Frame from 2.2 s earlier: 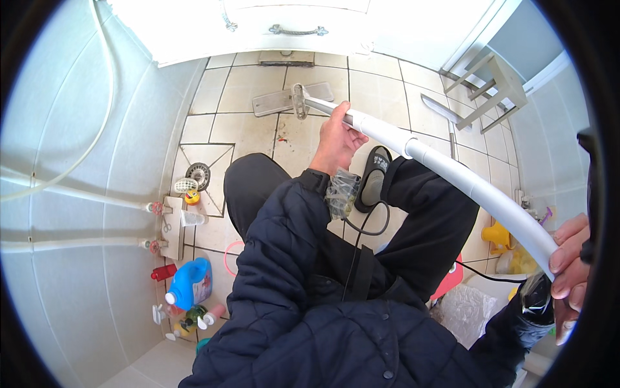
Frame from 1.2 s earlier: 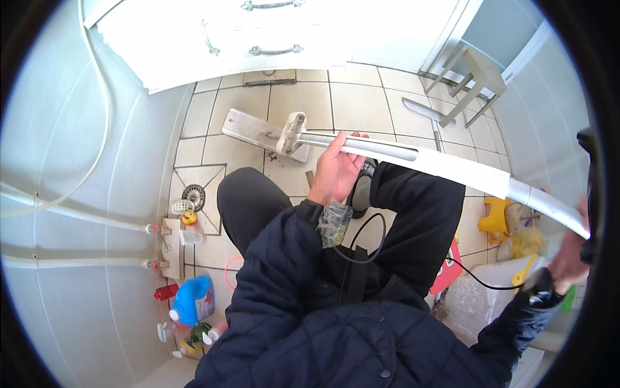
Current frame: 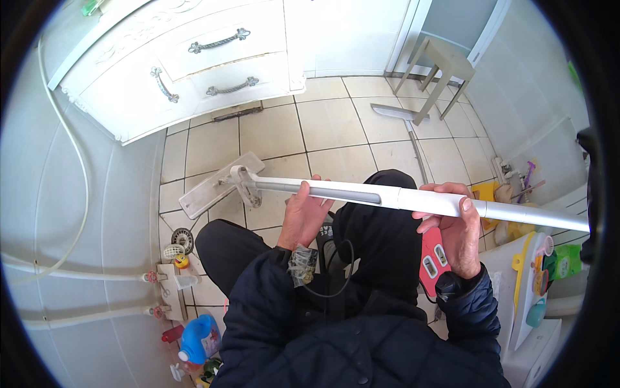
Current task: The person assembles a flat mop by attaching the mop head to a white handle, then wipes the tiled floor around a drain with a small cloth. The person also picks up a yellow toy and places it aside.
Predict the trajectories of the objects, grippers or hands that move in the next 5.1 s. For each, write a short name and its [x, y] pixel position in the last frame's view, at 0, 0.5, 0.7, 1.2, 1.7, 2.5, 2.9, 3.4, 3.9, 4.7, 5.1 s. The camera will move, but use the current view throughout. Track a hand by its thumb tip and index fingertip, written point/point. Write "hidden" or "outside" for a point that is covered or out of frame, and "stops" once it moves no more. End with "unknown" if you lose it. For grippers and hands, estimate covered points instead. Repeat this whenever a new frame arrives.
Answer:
white flat mop: [392, 198] [388, 206] [383, 199] [329, 158] [325, 161] [407, 175] [396, 178] [369, 177] [395, 176] [422, 165] [410, 127]
left hand: [303, 183]/[312, 180] [311, 181]/[322, 180] [313, 170]/[324, 171] [301, 136]/[308, 138] [297, 146]/[307, 149] [322, 160]/[335, 164] [334, 156]/[342, 159] [300, 170]/[306, 172] [297, 168]/[308, 167] [325, 173]/[342, 176] [208, 175]/[212, 170]
right hand: [468, 197]/[440, 187] [450, 244]/[439, 220] [439, 245]/[433, 220] [345, 183]/[340, 169] [345, 171]/[340, 165] [503, 164]/[477, 170] [449, 177]/[436, 179] [423, 155]/[411, 168] [473, 166]/[446, 158] [399, 157]/[389, 157] [402, 118]/[392, 119]

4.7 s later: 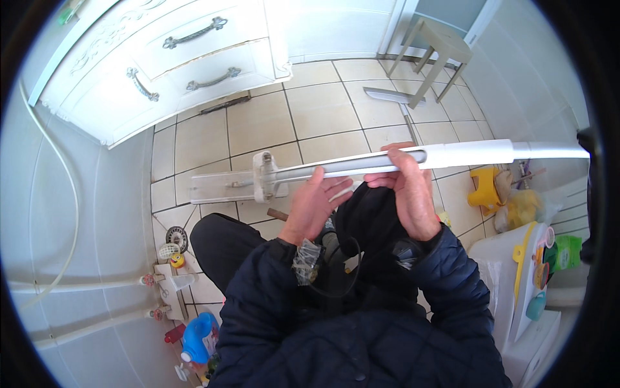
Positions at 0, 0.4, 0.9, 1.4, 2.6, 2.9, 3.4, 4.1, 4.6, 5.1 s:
white flat mop: [421, 157] [408, 116] [362, 81] [364, 99] [379, 110] [360, 111] [336, 102] [330, 100] [319, 105] [330, 109]
left hand: [317, 168]/[335, 169] [192, 178]/[196, 172] [162, 219]/[164, 216] [148, 278]/[152, 275] [157, 353]/[155, 351] [158, 357]/[157, 355] [157, 358]/[156, 353] [157, 356]/[157, 353] [157, 357]/[157, 354] [210, 259]/[219, 247]
right hand: [397, 151]/[385, 150] [400, 107]/[388, 107] [361, 73]/[352, 76] [358, 91]/[353, 93] [377, 102]/[370, 103] [355, 102]/[350, 105] [321, 99]/[314, 103] [313, 101]/[304, 105] [301, 107]/[292, 111] [308, 116]/[295, 113]

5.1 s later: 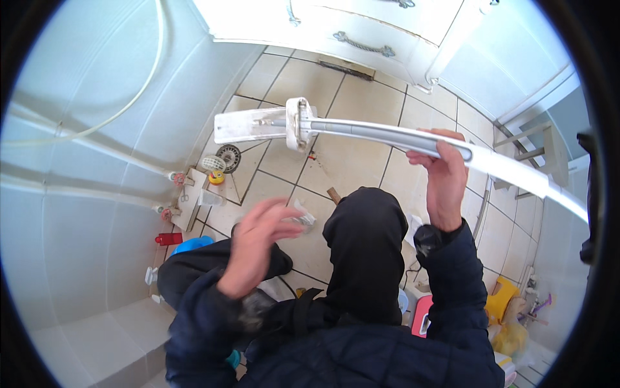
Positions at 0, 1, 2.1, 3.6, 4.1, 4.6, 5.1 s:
white flat mop: [465, 154] [384, 227] [368, 263] [366, 253] [368, 250] [372, 250] [393, 252]
left hand: [272, 207]/[283, 199] [342, 183]/[346, 179] [267, 201]/[286, 205] [240, 177]/[229, 177] [269, 188]/[261, 188] [315, 210]/[321, 212] [352, 215]/[356, 214]
right hand: [444, 145]/[434, 133] [443, 292]/[449, 276] [428, 312]/[432, 297] [432, 311]/[437, 289] [427, 318]/[430, 289] [428, 317]/[429, 290] [451, 321]/[455, 290]

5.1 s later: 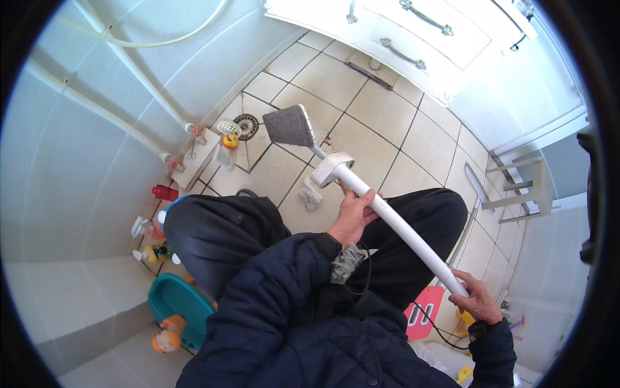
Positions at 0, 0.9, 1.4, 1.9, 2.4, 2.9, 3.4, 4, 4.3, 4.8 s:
white flat mop: [402, 229] [444, 205] [411, 160] [384, 171] [351, 167] [331, 166] [354, 173] [371, 195] [361, 199] [351, 199]
left hand: [370, 191]/[371, 192] [402, 179]/[407, 183] [354, 133]/[360, 137] [335, 135]/[342, 138] [311, 130]/[319, 132] [305, 130]/[308, 132] [329, 138]/[328, 138] [346, 147]/[346, 153] [338, 150]/[337, 156] [330, 154]/[328, 158]
right hand: [449, 299]/[452, 272] [514, 261]/[509, 236] [478, 206]/[471, 174] [431, 217]/[429, 187] [387, 214]/[389, 188] [355, 213]/[361, 193] [386, 225]/[389, 202] [404, 253]/[407, 225] [385, 257]/[388, 229] [376, 254]/[379, 228]

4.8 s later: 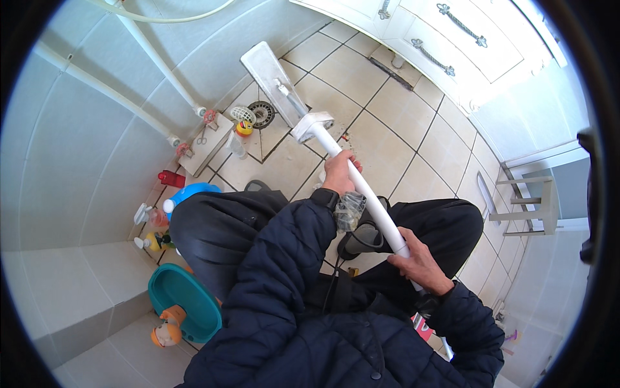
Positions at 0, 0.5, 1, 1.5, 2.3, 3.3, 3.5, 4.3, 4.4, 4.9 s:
white flat mop: [371, 202] [373, 201] [362, 204] [363, 201] [367, 204] [372, 226] [372, 227] [375, 228] stops
left hand: [352, 152]/[349, 156] [353, 157]/[353, 161] [332, 158]/[339, 164] [330, 147]/[334, 153] [332, 139]/[331, 146] [348, 159]/[345, 170] [348, 160]/[345, 171] [348, 158]/[344, 168] [347, 158]/[344, 167] [344, 149]/[341, 158]
right hand: [392, 261]/[396, 234] [395, 260]/[395, 236] [381, 252]/[377, 236] [378, 250]/[378, 231] [383, 253]/[382, 234] [384, 269]/[383, 252] [383, 269]/[382, 253] [395, 290]/[395, 264] [400, 295]/[400, 269] [453, 306]/[455, 285]

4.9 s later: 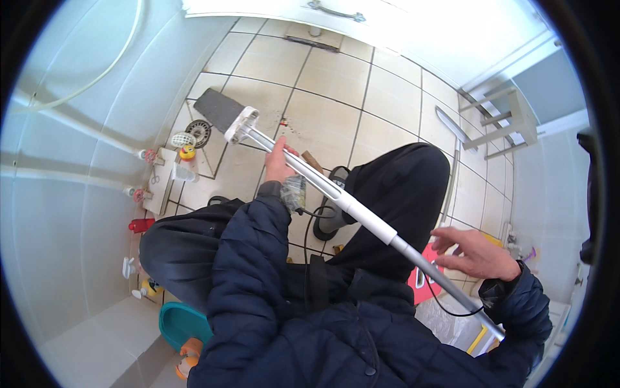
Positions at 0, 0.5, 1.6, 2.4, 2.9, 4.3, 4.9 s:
white flat mop: [344, 200] [343, 197] [340, 191] [348, 170] [351, 174] [355, 167] [390, 166]
left hand: [282, 136]/[282, 146] [280, 132]/[283, 145] [269, 132]/[273, 144] [270, 130]/[274, 139] [273, 132]/[275, 141] [280, 126]/[286, 132] [300, 133]/[304, 137]
right hand: [440, 258]/[437, 235] [427, 280]/[433, 272] [449, 273]/[455, 254] [444, 196]/[427, 188] [444, 208]/[429, 195] [455, 207]/[443, 196] [503, 201]/[486, 190]

